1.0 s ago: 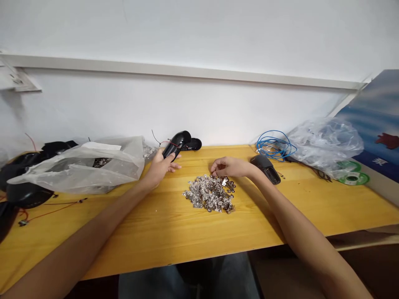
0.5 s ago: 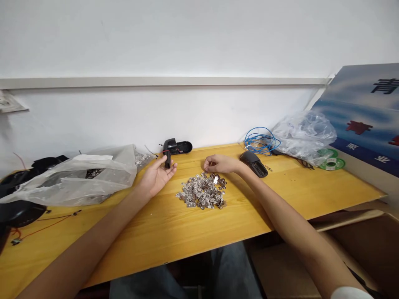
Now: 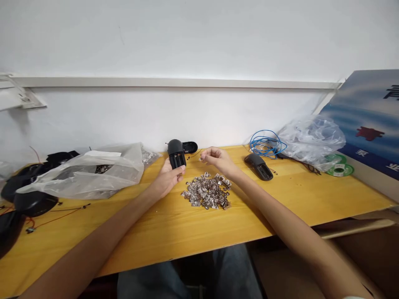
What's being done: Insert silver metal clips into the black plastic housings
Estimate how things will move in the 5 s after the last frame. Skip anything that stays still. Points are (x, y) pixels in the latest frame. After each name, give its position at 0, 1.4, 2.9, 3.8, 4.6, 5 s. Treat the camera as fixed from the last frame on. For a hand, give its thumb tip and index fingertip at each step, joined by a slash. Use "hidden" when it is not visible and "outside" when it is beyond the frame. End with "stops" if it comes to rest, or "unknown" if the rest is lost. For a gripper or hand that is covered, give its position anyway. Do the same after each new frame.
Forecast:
black plastic housing: (176, 154) (181, 154) (189, 140) (197, 198) (195, 203) (193, 206)
left hand: (188, 167)/(180, 160) (190, 178)/(183, 161) (179, 156)/(182, 145) (196, 168)/(192, 172) (196, 172)/(191, 178) (195, 174)/(189, 178)
right hand: (201, 156)/(202, 157) (199, 165)/(199, 159) (206, 155)/(206, 163) (190, 175)/(199, 179) (190, 177)/(198, 183) (190, 179)/(198, 184)

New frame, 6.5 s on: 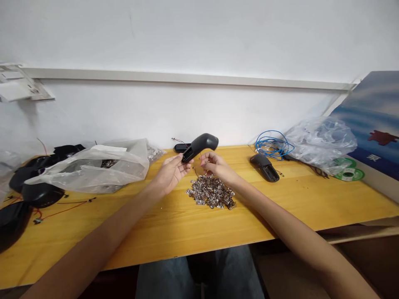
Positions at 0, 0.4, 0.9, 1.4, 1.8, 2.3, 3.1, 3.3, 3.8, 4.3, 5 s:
black plastic housing: (199, 146) (206, 150) (226, 144) (236, 151) stops
black plastic housing: (181, 148) (181, 148) (195, 143) (192, 145) (191, 145) (190, 146) (188, 141) (173, 142) (188, 153) (192, 151) (193, 149)
small silver metal clip: hidden hidden hidden hidden hidden hidden hidden hidden hidden (211, 166) (198, 166)
left hand: (186, 155)/(188, 156) (198, 163)/(193, 160) (191, 151)/(191, 147) (189, 154)/(186, 144) (189, 154)/(185, 146) (188, 153)/(185, 148) (187, 149)/(183, 141) (168, 141)/(174, 144) (179, 146)/(187, 154) (188, 151)/(190, 152) (195, 158)/(192, 150)
right hand: (201, 166)/(201, 160) (203, 153)/(204, 152) (223, 145)/(228, 140) (235, 152)/(237, 147) (235, 154)/(238, 147) (239, 153)/(239, 150) (242, 146)/(237, 139) (235, 145)/(232, 142) (214, 171)/(209, 171) (213, 167)/(210, 166) (196, 167)/(197, 165)

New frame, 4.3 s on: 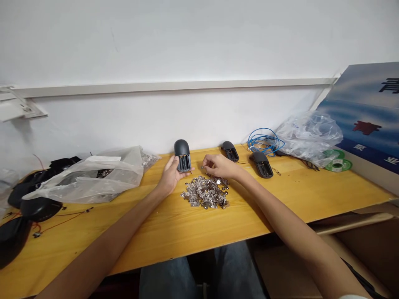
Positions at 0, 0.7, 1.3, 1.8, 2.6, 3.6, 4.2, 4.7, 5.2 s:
black plastic housing: (183, 155) (184, 154) (183, 153) (185, 155) (187, 153) (191, 155) (189, 154) (192, 154) (203, 153)
small silver metal clip: (204, 168) (191, 169) (190, 170) (190, 170) hidden hidden hidden hidden hidden
left hand: (180, 155)/(183, 156) (188, 162)/(185, 154) (188, 162)/(184, 154) (187, 162)/(185, 154) (191, 164)/(191, 166) (193, 166)/(193, 170) (187, 162)/(189, 172) unknown
right hand: (206, 169)/(204, 168) (189, 170)/(190, 169) (190, 170)/(192, 168) (190, 170)/(194, 166) (195, 165)/(195, 161) (198, 170)/(200, 169) (194, 171)/(196, 169) stops

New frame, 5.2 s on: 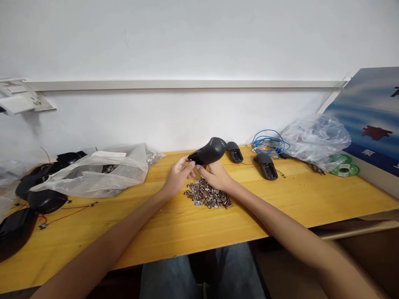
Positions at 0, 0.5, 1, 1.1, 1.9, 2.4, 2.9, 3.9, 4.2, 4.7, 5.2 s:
black plastic housing: (208, 152) (178, 173) (192, 190) (192, 191) (190, 192) (206, 169) (199, 150) (232, 145) (232, 146) (233, 149) hidden
left hand: (197, 162)/(195, 161) (188, 154)/(194, 155) (198, 164)/(196, 167) (198, 165)/(196, 168) (200, 167)/(197, 170) (192, 159)/(196, 159) (188, 159)/(185, 152) (194, 170)/(195, 168) (194, 172)/(196, 169) (195, 172)/(196, 171) (195, 172)/(196, 174)
right hand: (198, 167)/(199, 171) (202, 161)/(199, 168) (198, 167)/(200, 174) (198, 168)/(200, 174) (198, 170)/(202, 175) (207, 153)/(205, 162) (203, 157)/(203, 155) (226, 154)/(238, 144) (225, 156)/(239, 141) (241, 139)/(241, 142) unknown

